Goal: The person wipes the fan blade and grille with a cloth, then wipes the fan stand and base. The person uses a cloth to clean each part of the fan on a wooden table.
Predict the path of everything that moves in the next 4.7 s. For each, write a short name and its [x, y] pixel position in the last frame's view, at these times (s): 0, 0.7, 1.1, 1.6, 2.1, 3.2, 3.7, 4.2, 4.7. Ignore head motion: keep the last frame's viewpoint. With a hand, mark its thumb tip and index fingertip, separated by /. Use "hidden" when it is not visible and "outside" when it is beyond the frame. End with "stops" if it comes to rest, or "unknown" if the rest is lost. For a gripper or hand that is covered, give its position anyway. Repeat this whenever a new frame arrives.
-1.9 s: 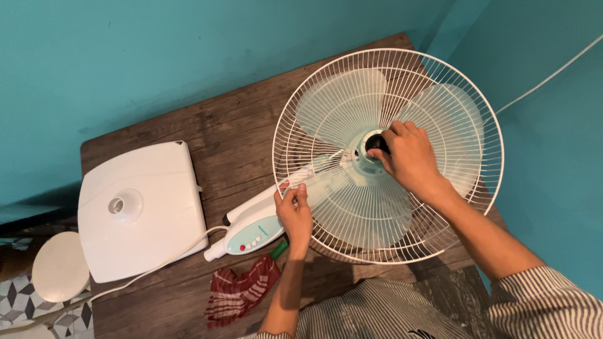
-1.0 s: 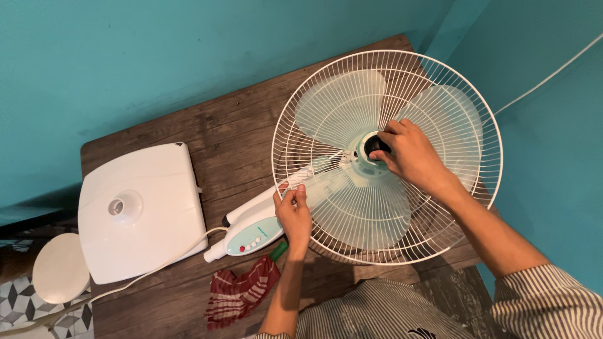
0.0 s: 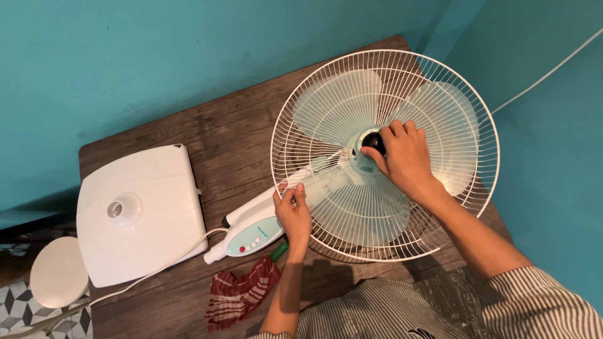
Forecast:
fan head with white grille, green blades and control column: [366, 164] [367, 166] [367, 166] [367, 166] [368, 166] [368, 162] [370, 160] [374, 163] [381, 164]
left hand: [300, 185]/[303, 196] [301, 185]/[304, 196] [301, 186]/[304, 197] [301, 186]/[304, 197] [302, 186]/[305, 196] [300, 182]/[303, 194] [301, 181]/[304, 191] [296, 189]/[277, 179] [306, 227]/[284, 190]
right hand: [363, 152]/[382, 137] [364, 157]/[379, 138] [365, 159]/[378, 137] [367, 162]/[376, 140] [370, 161]/[376, 138] [406, 173]/[416, 144] [420, 222]/[436, 203] [455, 220]/[496, 201] [457, 224]/[493, 202]

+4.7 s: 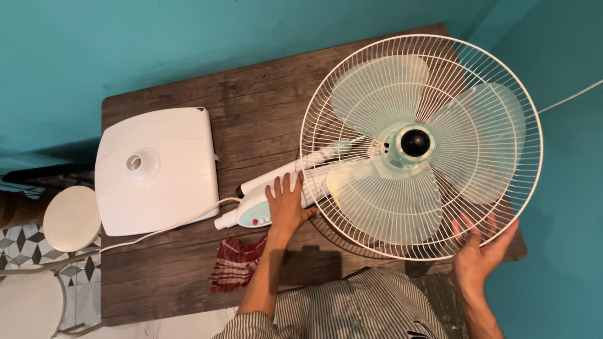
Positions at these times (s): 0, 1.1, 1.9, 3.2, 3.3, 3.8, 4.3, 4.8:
fan head with white grille, green blades and control column: [403, 158] [396, 156] [409, 163] [405, 164] [405, 165] [405, 165] [413, 159] [424, 160]
left hand: [316, 211]/[299, 172] [308, 200]/[299, 173] [311, 204]/[307, 173] [311, 200]/[306, 169] [311, 200]/[307, 169] [314, 200]/[305, 167] [295, 196]/[286, 184] [268, 219]/[260, 211]
right hand: [473, 229]/[514, 212] [466, 221]/[493, 209] [461, 220]/[465, 209] [386, 111]/[372, 108] [385, 111]/[371, 108] [382, 117]/[370, 103] [363, 143]/[358, 118] [315, 231]/[311, 219]

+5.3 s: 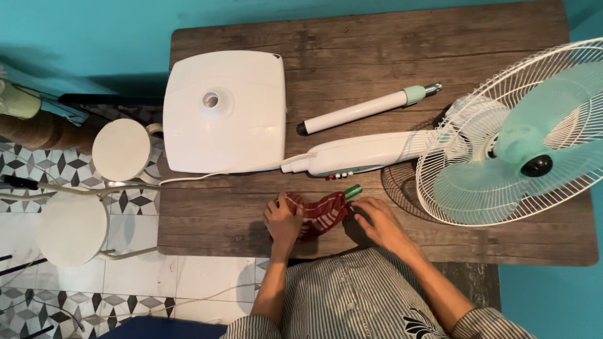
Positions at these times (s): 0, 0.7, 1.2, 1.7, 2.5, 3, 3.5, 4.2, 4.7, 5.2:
red plaid cloth: [314, 216] [314, 212] [351, 207] [365, 201] [348, 172] [352, 182] [357, 177] [358, 162] [360, 160] [375, 111]
white stand pole with green collar: [367, 109] [367, 109] [367, 109] [367, 109] [367, 109] [367, 109] [363, 100] [365, 106] [359, 91] [345, 78]
left hand: [301, 207]/[283, 193] [302, 206]/[293, 197] [347, 221]/[346, 206] [359, 220]/[352, 211] [341, 182]/[340, 173] [361, 191]/[355, 183] [330, 122]/[326, 110] [328, 135]/[324, 118] [327, 127]/[316, 119] [326, 142]/[330, 149]
right hand: [357, 218]/[354, 203] [352, 220]/[348, 206] [370, 190]/[352, 206] [375, 208]/[373, 197] [367, 201]/[386, 169] [351, 210]/[360, 170] [366, 193]/[370, 177] [367, 187]/[374, 170] [371, 178]/[380, 164] [374, 135]/[405, 115]

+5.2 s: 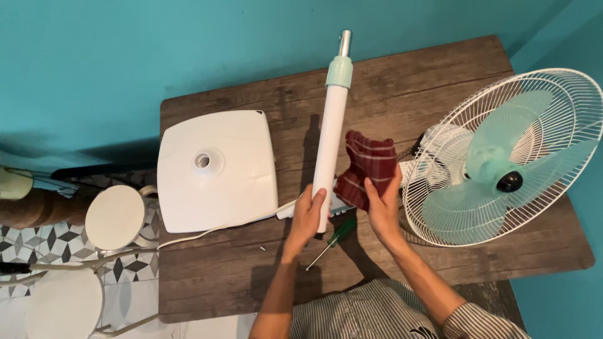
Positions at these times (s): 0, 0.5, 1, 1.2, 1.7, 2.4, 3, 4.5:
red plaid cloth: [367, 169] [345, 169] [360, 126] [351, 142] [354, 154] [355, 171] [372, 143] [366, 152]
white stand pole with green collar: [332, 132] [339, 152] [345, 158] [340, 159] [347, 158] [351, 149] [365, 159] [360, 155]
left hand: [323, 189]/[327, 194] [328, 208]/[320, 183] [337, 219]/[328, 193] [335, 216]/[326, 192] [340, 211]/[331, 188] [340, 204]/[334, 181] [366, 227]/[347, 198] [353, 232]/[334, 203]
right hand: [367, 179]/[391, 156] [342, 191]/[348, 172] [357, 141]/[364, 123] [356, 162]/[353, 144] [352, 168]/[367, 146] [354, 185]/[365, 166] [382, 136]/[385, 120] [357, 169]/[381, 139]

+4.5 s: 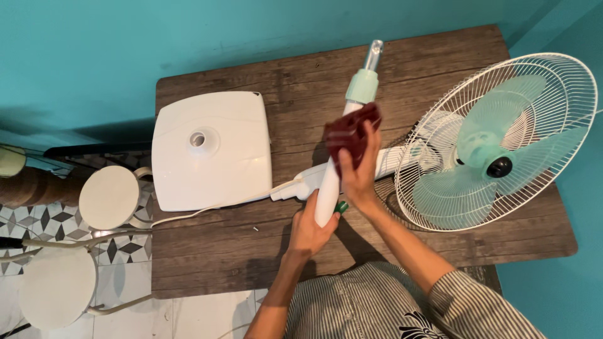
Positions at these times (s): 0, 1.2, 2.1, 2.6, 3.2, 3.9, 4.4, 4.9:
red plaid cloth: [351, 135] [403, 100] [366, 136] [385, 116] [347, 159] [351, 140] [360, 121] [326, 168]
white stand pole with green collar: [347, 139] [356, 173] [356, 145] [372, 128] [357, 117] [355, 121] [360, 136] [341, 130]
left hand: [336, 215]/[319, 186] [320, 245]/[338, 233] [335, 215]/[348, 213] [346, 209]/[334, 194] [342, 206]/[340, 210] [343, 220]/[341, 214] [344, 227]/[342, 215] [338, 219]/[338, 218]
right hand: [342, 151]/[367, 122] [432, 79]/[396, 75] [370, 124]/[362, 116] [386, 103]/[383, 97] [342, 151]/[340, 144] [331, 154]/[371, 118] [345, 134]/[375, 95] [318, 190]/[321, 157]

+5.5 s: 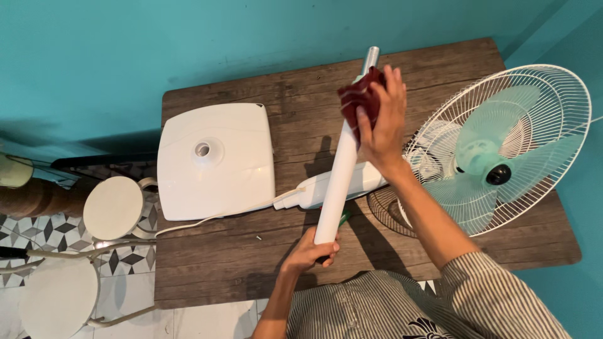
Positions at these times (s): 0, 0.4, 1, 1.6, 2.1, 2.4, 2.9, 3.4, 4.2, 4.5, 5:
red plaid cloth: [362, 100] [353, 115] [362, 117] [345, 162] [337, 168] [347, 171] [360, 162] [355, 151] [326, 147] [338, 126] [332, 132]
white stand pole with green collar: [346, 155] [348, 145] [352, 134] [348, 118] [309, 150] [308, 175] [330, 181] [329, 179] [321, 168] [326, 170] [325, 173]
left hand: [338, 246]/[337, 239] [341, 240]/[339, 234] [347, 227]/[343, 210] [351, 216]/[345, 196] [273, 171]/[291, 166] [305, 206]/[309, 213] [318, 211]/[301, 174] [309, 207]/[305, 190] [331, 203]/[328, 193] [335, 210]/[332, 197] [334, 210]/[332, 199]
right hand: [360, 107]/[374, 83] [345, 132]/[367, 98] [355, 123]/[384, 95] [333, 163]/[347, 138] [338, 190]/[338, 146] [342, 197]/[322, 159] [345, 178]/[322, 171] [355, 185]/[332, 149] [322, 184]/[336, 144] [329, 160]/[350, 124] [319, 172]/[344, 127]

